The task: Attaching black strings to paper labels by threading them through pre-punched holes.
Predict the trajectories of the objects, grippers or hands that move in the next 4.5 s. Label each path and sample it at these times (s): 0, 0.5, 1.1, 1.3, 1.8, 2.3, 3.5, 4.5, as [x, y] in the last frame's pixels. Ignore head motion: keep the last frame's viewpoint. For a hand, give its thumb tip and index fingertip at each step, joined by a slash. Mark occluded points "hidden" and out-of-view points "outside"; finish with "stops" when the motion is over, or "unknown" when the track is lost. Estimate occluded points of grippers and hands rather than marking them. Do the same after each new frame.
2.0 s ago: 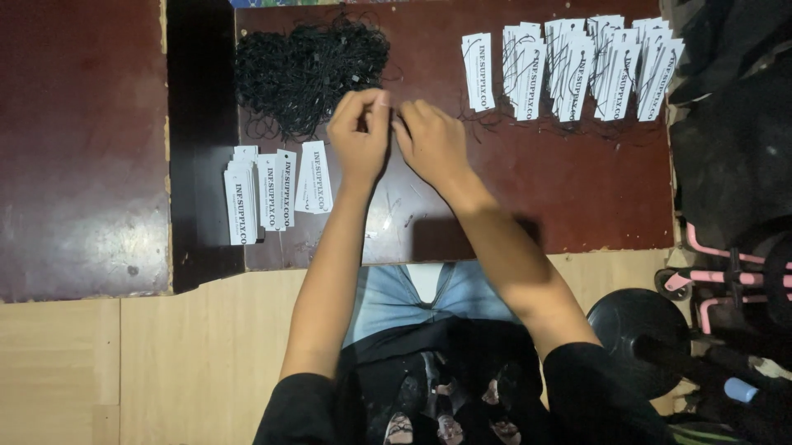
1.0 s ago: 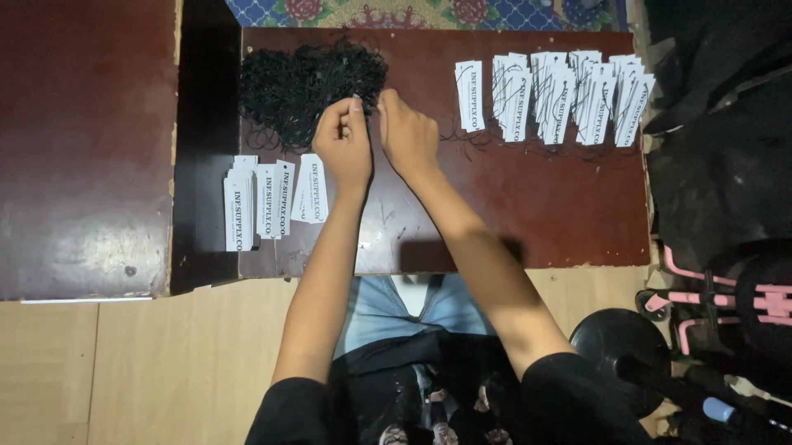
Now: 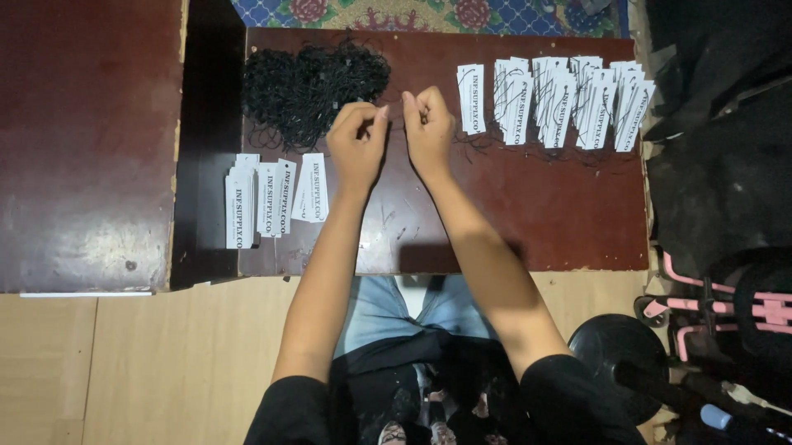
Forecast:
thin black string: [396, 109] [385, 118] [397, 107] [390, 109] [376, 108] [381, 111] stops
left hand: [384, 108]/[385, 119] [374, 107]/[368, 95] [371, 110]/[372, 94] [382, 111]/[380, 92] [373, 110]/[377, 102] [377, 111]/[386, 111] [378, 112]/[380, 116] [310, 195]/[313, 157]
right hand: [408, 93]/[418, 117] [392, 121]/[401, 133] [415, 104]/[427, 100] [393, 115]/[395, 97] [374, 119]/[373, 101] [386, 114]/[382, 110] stops

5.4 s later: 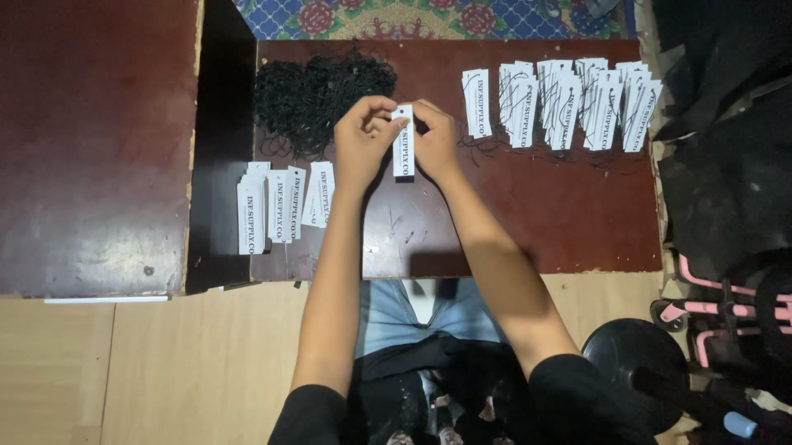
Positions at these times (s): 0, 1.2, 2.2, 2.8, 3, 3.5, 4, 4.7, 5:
white printed paper label: [403, 141] [402, 141] [432, 109] [439, 106] [437, 100] [504, 88] [479, 100] stops
thin black string: hidden hidden [421, 137] [435, 126] [435, 124] [451, 140] [464, 130] [472, 127] [472, 127]
left hand: [406, 121]/[392, 107] [394, 114]/[393, 113] [418, 142]/[420, 129] [419, 137]/[424, 138] [418, 136]/[425, 134] [420, 143]/[424, 147] [422, 142]/[425, 148] [420, 143]/[423, 148] [387, 122]/[389, 126]
right hand: [395, 112]/[393, 112] [400, 113]/[393, 114] [444, 92]/[438, 97] [454, 90]/[447, 95] [444, 95]/[441, 105] [520, 75]/[520, 73] [492, 92]/[487, 90] [496, 91]/[496, 77] [432, 105]/[431, 98]

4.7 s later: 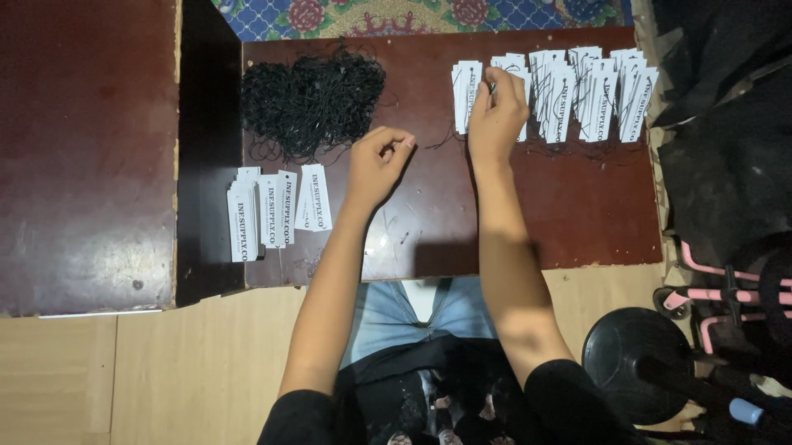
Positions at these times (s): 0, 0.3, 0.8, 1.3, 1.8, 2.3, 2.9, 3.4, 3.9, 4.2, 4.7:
thin black string: hidden hidden hidden hidden [394, 104] [390, 121] [408, 121] [417, 108] [411, 103] [439, 98] [431, 118]
left hand: [410, 141]/[413, 146] [375, 121]/[378, 125] [371, 121]/[371, 125] [393, 131]/[392, 116] [367, 115]/[367, 92] [354, 105]/[358, 83] [343, 101]/[346, 76] [358, 103]/[345, 77] [382, 119]/[379, 92] [367, 108]/[356, 88] [399, 128]/[401, 122]
right hand: [486, 85]/[486, 71] [421, 101]/[419, 94] [388, 114]/[387, 113] [405, 114]/[405, 118] [396, 137]/[402, 140] [408, 145]/[410, 151] [445, 137]/[441, 152] [468, 125]/[466, 135] [467, 118]/[458, 124] [484, 111]/[467, 120] [472, 109]/[464, 123]

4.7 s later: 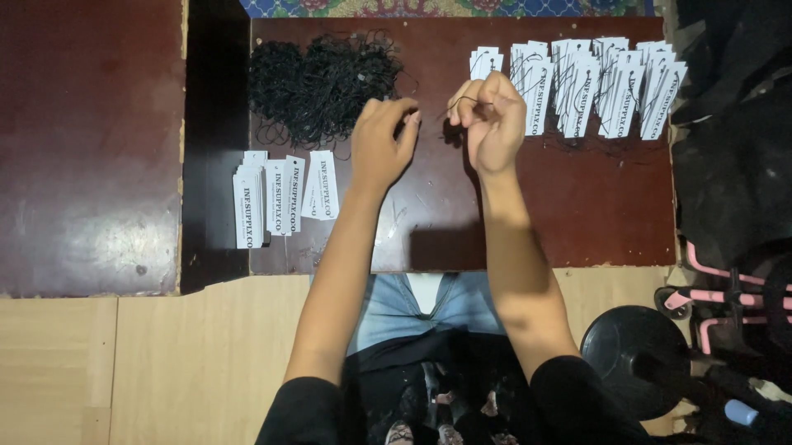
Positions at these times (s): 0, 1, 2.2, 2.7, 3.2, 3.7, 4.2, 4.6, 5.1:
white printed paper label: hidden hidden hidden hidden hidden hidden hidden [337, 189] [394, 136]
thin black string: [450, 106] [424, 125] [413, 128] [417, 125] [430, 121] [407, 132] [403, 136] [416, 133] [444, 141]
left hand: [415, 115]/[417, 109] [413, 115]/[416, 113] [405, 106]/[410, 104] [406, 111]/[410, 117] [426, 124]/[428, 133] [331, 163]/[340, 148] [315, 189]/[307, 150] [338, 180]/[338, 163] [395, 111]/[397, 105]
right hand: [495, 98]/[485, 112] [435, 91]/[439, 102] [410, 112]/[409, 96] [426, 100]/[425, 99] [437, 94]/[436, 94] [417, 101]/[414, 101] [407, 113]/[403, 113] [447, 98]/[442, 97] [459, 121]/[459, 125]

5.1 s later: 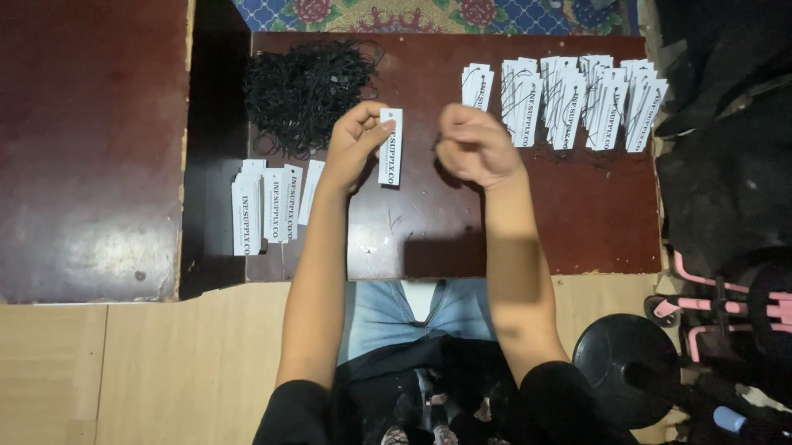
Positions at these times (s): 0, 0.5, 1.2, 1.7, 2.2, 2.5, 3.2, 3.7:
white printed paper label: [390, 146] [380, 144] [394, 149] [393, 145] [391, 143] [396, 146] [409, 124] [466, 91]
thin black string: [438, 151] [435, 191] [433, 190] [429, 183] [423, 180] [413, 176] [419, 151] [425, 128]
left hand: [390, 122]/[393, 116] [379, 120]/[379, 114] [399, 126]/[392, 109] [398, 123]/[392, 105] [396, 120]/[391, 104] [402, 125]/[403, 102] [401, 130]/[403, 130] [393, 147]/[384, 155]
right hand: [453, 132]/[452, 135] [441, 131]/[437, 132] [407, 124]/[399, 123] [416, 118]/[408, 116] [411, 121]/[400, 113] [412, 116]/[402, 119] [427, 102]/[418, 101] [503, 80]/[494, 82]

